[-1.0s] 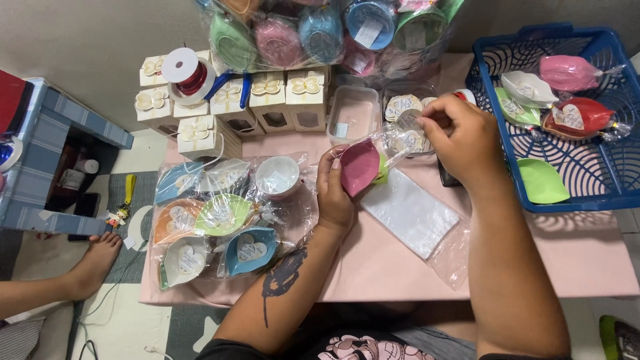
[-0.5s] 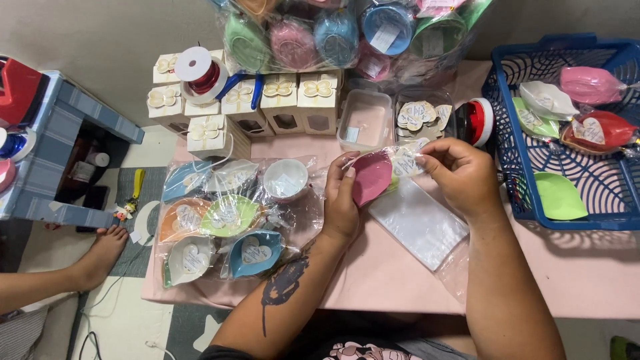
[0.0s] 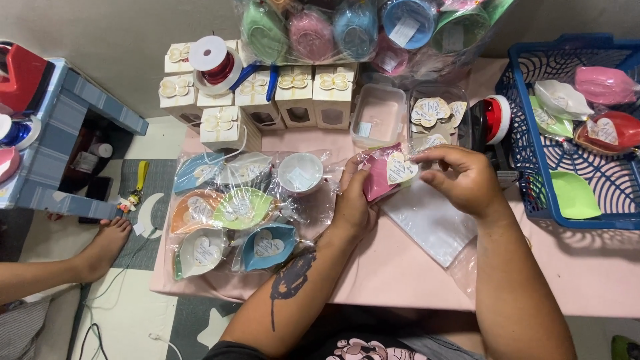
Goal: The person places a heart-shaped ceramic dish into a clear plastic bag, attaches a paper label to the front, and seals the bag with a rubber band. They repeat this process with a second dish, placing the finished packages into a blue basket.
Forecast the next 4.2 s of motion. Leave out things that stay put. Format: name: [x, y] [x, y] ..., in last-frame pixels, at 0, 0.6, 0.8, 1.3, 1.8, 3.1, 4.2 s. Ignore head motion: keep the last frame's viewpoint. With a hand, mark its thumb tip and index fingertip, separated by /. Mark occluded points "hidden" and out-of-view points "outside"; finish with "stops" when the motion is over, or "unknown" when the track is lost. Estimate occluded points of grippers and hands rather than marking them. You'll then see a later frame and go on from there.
pink leaf-shaped ceramic dish: [381, 173] [399, 171] [398, 175] [400, 182] [386, 179] [393, 195] [395, 198]
small clear plastic bag: [398, 163] [420, 159] [421, 161] [416, 167] [395, 177] [400, 188] [408, 191]
heart-shaped paper label: [400, 169] [396, 176] [396, 178] [396, 187] [387, 189] [391, 207] hidden
left hand: [368, 168]/[367, 155] [382, 172]/[375, 149] [389, 176]/[381, 154] [418, 200]/[391, 152] [402, 188]/[382, 155] [400, 210]/[400, 184] [405, 215]/[404, 201]
right hand: [420, 170]/[416, 159] [433, 153]/[436, 157] [429, 157]/[433, 159] [426, 154]/[421, 161] [439, 172]/[428, 159] [407, 177]/[404, 172] [410, 205]/[396, 161]

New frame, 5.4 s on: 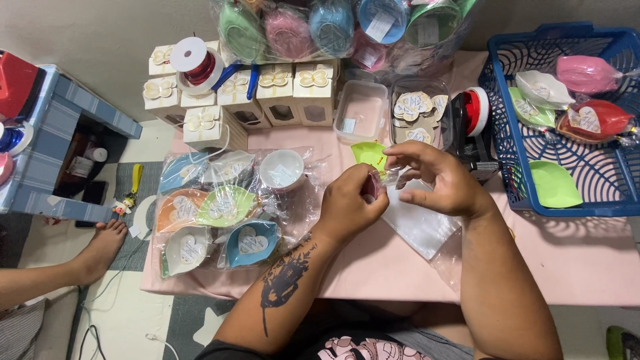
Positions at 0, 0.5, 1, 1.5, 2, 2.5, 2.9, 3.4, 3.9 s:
pink leaf-shaped ceramic dish: [371, 186] [372, 186] [370, 180] [369, 186] [370, 217] [369, 221] [372, 189] [370, 186] [374, 190]
small clear plastic bag: [389, 179] [383, 183] [382, 174] [381, 182] [385, 198] [384, 198] [379, 184] [378, 181] [382, 185]
left hand: [382, 192]/[376, 182] [387, 193]/[379, 183] [391, 191]/[379, 177] [381, 196]/[372, 186] [386, 209]/[390, 205] [391, 220]/[391, 216] [389, 203]/[389, 195] [382, 191]/[377, 181] [382, 193]/[373, 192]
right hand: [396, 194]/[389, 153] [396, 173]/[384, 170] [397, 174]/[391, 156] [395, 177]/[388, 170] [392, 201]/[378, 185] [389, 198]/[386, 197] [386, 183]/[380, 182] [386, 175]/[383, 168] [392, 178]/[381, 176]

